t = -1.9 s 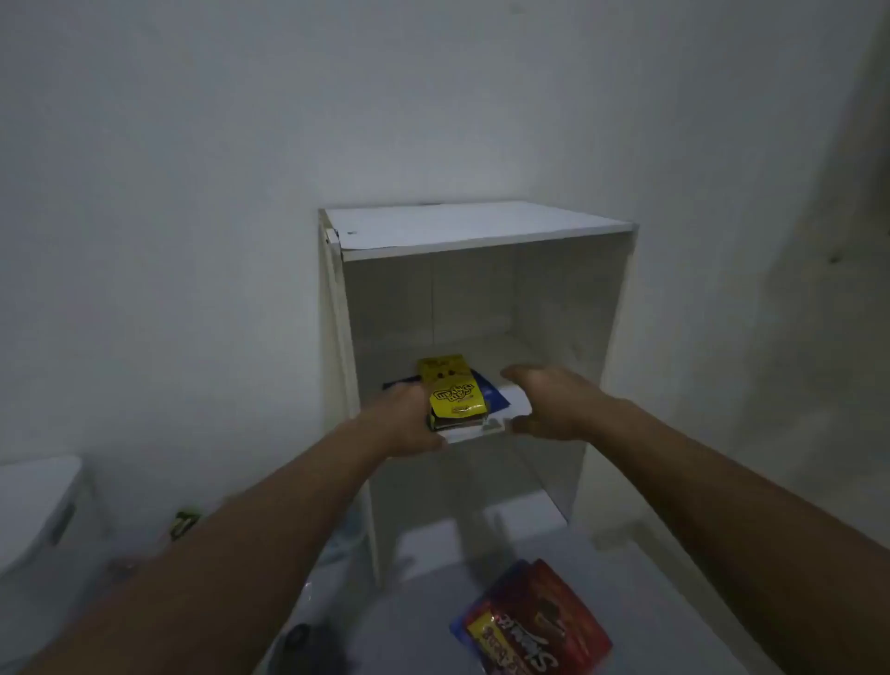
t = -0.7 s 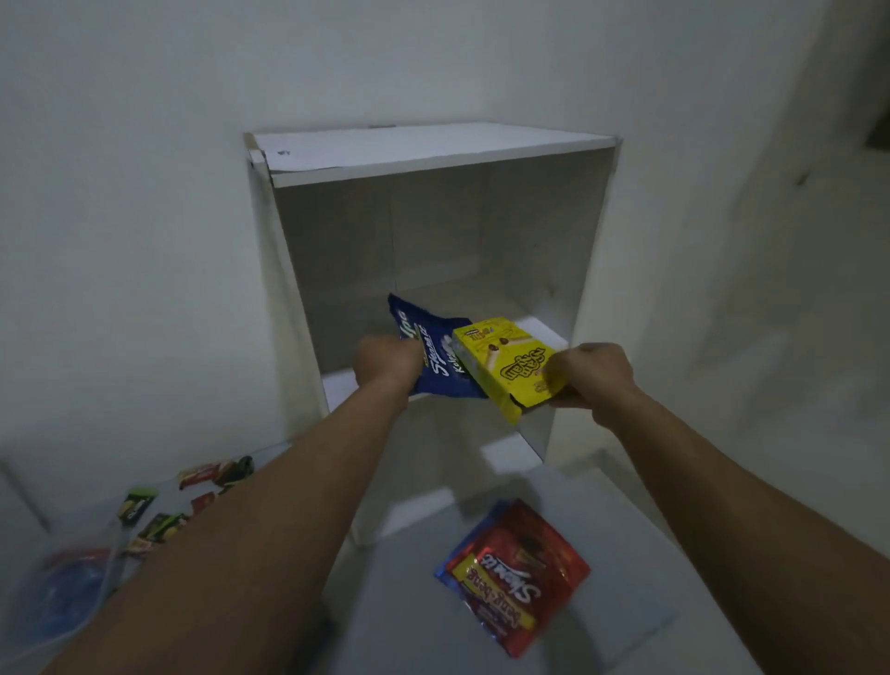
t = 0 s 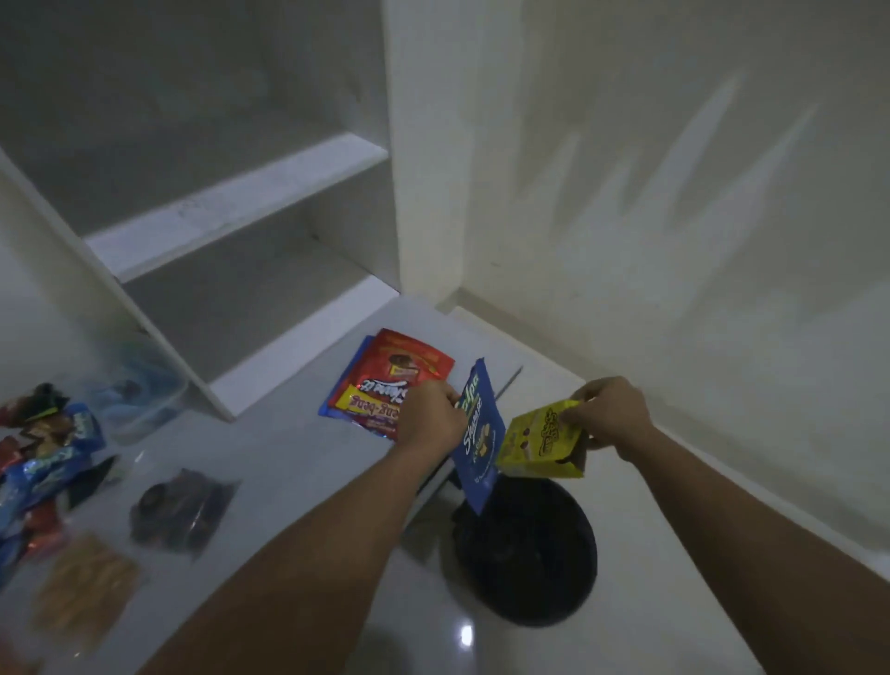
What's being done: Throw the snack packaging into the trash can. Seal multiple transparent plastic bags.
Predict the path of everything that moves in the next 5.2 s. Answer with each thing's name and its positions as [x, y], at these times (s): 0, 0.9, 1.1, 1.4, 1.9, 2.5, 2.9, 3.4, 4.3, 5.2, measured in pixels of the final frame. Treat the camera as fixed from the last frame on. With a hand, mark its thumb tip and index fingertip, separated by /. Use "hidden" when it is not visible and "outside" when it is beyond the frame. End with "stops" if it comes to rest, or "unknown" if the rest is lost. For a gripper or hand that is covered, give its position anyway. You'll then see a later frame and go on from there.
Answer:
yellow snack box: [542, 441] [542, 567] [542, 567] [542, 567] [542, 567] [542, 567] [542, 567] hidden hidden hidden
dark blue snack pouch: [478, 434] [514, 561] [514, 561] [514, 561] [514, 561] [514, 561] [514, 561] hidden hidden hidden
red Beng-Beng snack pouch: [391, 381] [391, 381] [391, 381] [391, 381] [400, 393] [426, 390] [550, 420] [583, 540] [507, 557] [507, 557]
blue Kalpa snack pouch: [338, 398] [338, 398] [338, 398] [338, 398] [361, 366] [377, 402] [464, 401] [539, 500] [553, 546] hidden
left hand: [457, 411]/[459, 421] [523, 514]/[513, 502] [524, 480]/[513, 469] [490, 410]/[479, 402] [347, 396]/[339, 393] [377, 392]/[372, 386] [448, 401]/[444, 391] [524, 498]/[525, 496] [501, 478]/[488, 479] [48, 584]/[10, 622]
right hand: [563, 414]/[568, 410] [569, 512]/[575, 520] [573, 480]/[578, 480] [529, 416]/[533, 413] [425, 384]/[441, 396] [437, 383]/[448, 389] [576, 414]/[584, 417] [619, 525]/[625, 527] [559, 473]/[564, 471] [151, 527]/[156, 524]

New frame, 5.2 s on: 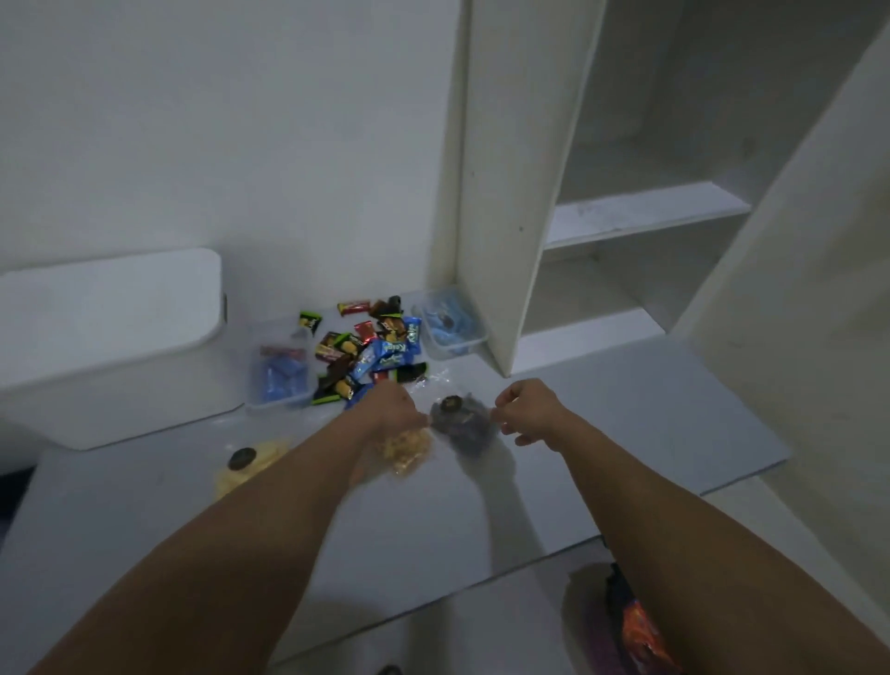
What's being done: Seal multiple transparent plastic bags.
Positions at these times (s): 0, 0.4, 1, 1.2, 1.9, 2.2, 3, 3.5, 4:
clear bag of dark snacks: [462, 422] [462, 422] [456, 430] [455, 420] [449, 366] [451, 371] [451, 352] [455, 346] [463, 344]
left hand: [429, 418]/[410, 428] [395, 406]/[389, 413] [426, 400]/[416, 401] [424, 388]/[417, 394] [420, 351]/[429, 342] [418, 347]/[428, 341] [428, 323]/[432, 319] [444, 315]/[443, 315] [456, 307]/[454, 304]
right hand: [493, 416]/[500, 415] [442, 390]/[456, 389] [448, 409]/[461, 380] [463, 403]/[461, 381] [476, 344]/[467, 336] [479, 336]/[479, 325] [472, 313]/[477, 313] [473, 309]/[476, 312] [474, 305]/[476, 306]

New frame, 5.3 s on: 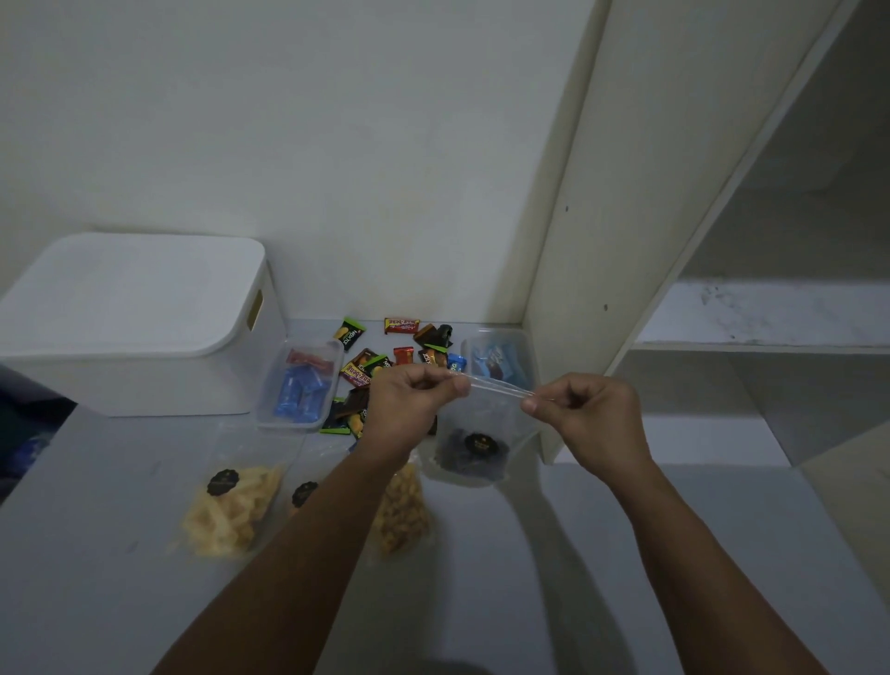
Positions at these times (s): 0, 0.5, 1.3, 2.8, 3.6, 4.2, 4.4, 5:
clear bag of golden-brown snacks: [400, 509] [400, 509] [400, 509] [387, 513] [336, 510] [301, 495] [288, 482] [269, 459]
left hand: [466, 381]/[466, 377] [472, 378]/[479, 393] [461, 393]/[481, 412] [393, 480]/[387, 471] [371, 466]/[384, 469] [380, 444]/[387, 448] [375, 434]/[376, 428] [368, 412]/[369, 411]
right hand: [521, 401]/[531, 400] [504, 402]/[511, 397] [513, 395]/[515, 415] [449, 481]/[446, 474] [419, 484]/[413, 479] [424, 464]/[412, 472] [419, 450]/[415, 448] [408, 422]/[410, 424]

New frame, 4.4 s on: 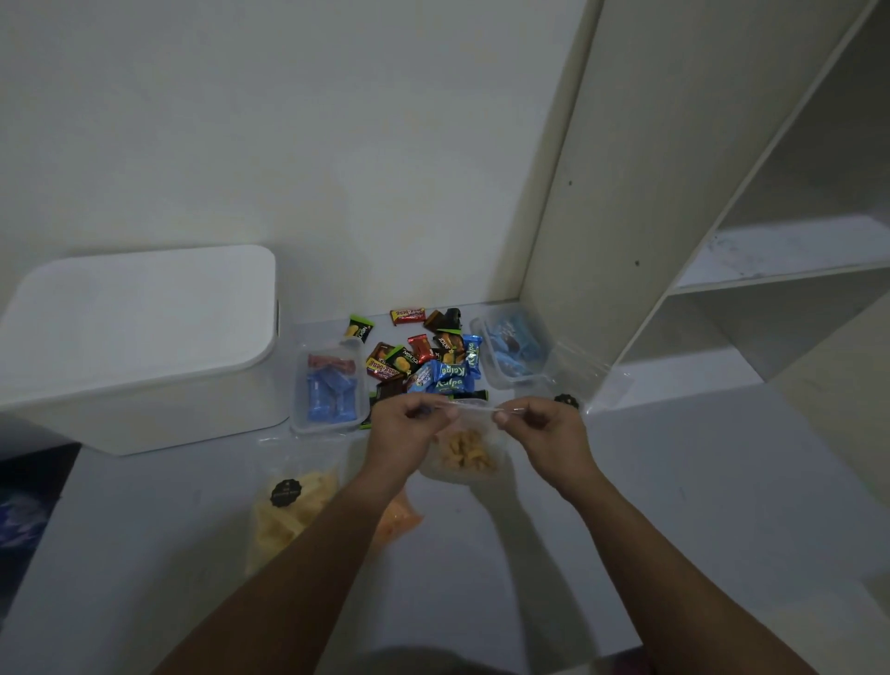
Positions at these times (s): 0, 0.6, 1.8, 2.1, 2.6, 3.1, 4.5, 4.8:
clear bag of golden-brown snacks: [466, 444] [461, 429] [447, 430] [453, 423] [452, 416] [450, 419] [540, 433] [524, 439]
left hand: [453, 410]/[451, 405] [445, 391]/[448, 389] [460, 391]/[461, 389] [446, 384]/[444, 383] [451, 368]/[449, 395] [451, 389]/[461, 396] [493, 435]/[480, 404] [389, 448]/[371, 432]
right hand: [496, 417]/[494, 416] [486, 393]/[486, 395] [479, 397]/[478, 394] [489, 394]/[487, 388] [481, 392]/[476, 387] [481, 392]/[475, 403] [593, 416]/[586, 386] [473, 442]/[468, 428]

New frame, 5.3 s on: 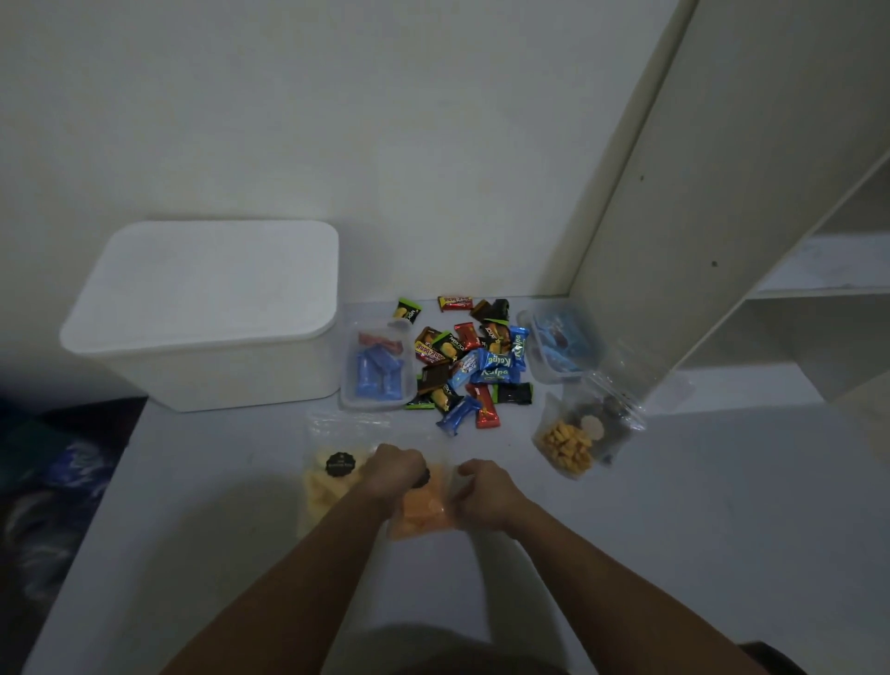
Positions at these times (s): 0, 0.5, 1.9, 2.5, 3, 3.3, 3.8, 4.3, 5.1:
clear bag of orange snacks: [424, 501] [447, 486] [464, 386] [466, 387] [464, 397] [462, 401] [459, 389] [466, 381] [474, 405]
left hand: [417, 468]/[411, 466] [432, 462]/[431, 464] [434, 354]/[438, 347] [450, 343]/[451, 340] [463, 348]/[467, 344] [465, 358]/[467, 353] [446, 344]/[448, 342] [448, 330]/[449, 365] [459, 356]/[466, 361]
right hand: [452, 508]/[462, 471] [474, 496]/[470, 470] [500, 357]/[495, 353] [493, 348]/[493, 350] [490, 353]/[489, 355] [477, 362]/[476, 363] [493, 359]/[493, 357] [487, 360]/[487, 353] [492, 375]/[492, 362]

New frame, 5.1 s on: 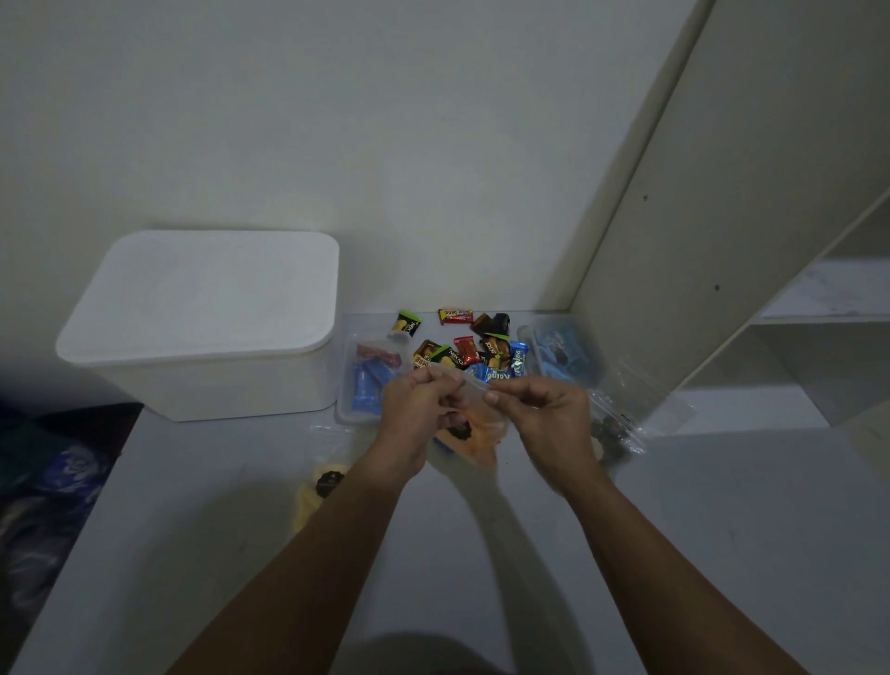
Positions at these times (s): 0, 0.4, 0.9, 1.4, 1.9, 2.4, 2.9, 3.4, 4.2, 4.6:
clear bag of orange snacks: [470, 427] [476, 419] [483, 449] [531, 465] [519, 462] stops
clear bag of pale yellow snacks: [320, 488] [320, 488] [320, 488] [320, 488] [320, 488] [250, 501] [193, 455] [159, 467] [109, 433] [83, 455]
left hand: [456, 376]/[463, 382] [470, 395]/[477, 401] [477, 402]/[481, 412] [473, 447]/[468, 451] [341, 442]/[328, 436] [303, 455]/[291, 446] [285, 424]/[285, 399] [291, 411]/[293, 394] [289, 377]/[283, 375] [308, 379]/[299, 376]
right hand: [489, 396]/[490, 384] [500, 400]/[492, 404] [520, 416]/[517, 427] [581, 432]/[577, 445] [421, 452]/[422, 447] [360, 456]/[375, 457] [378, 425]/[368, 412] [383, 415]/[372, 406] [385, 379]/[377, 389] [373, 382]/[371, 389]

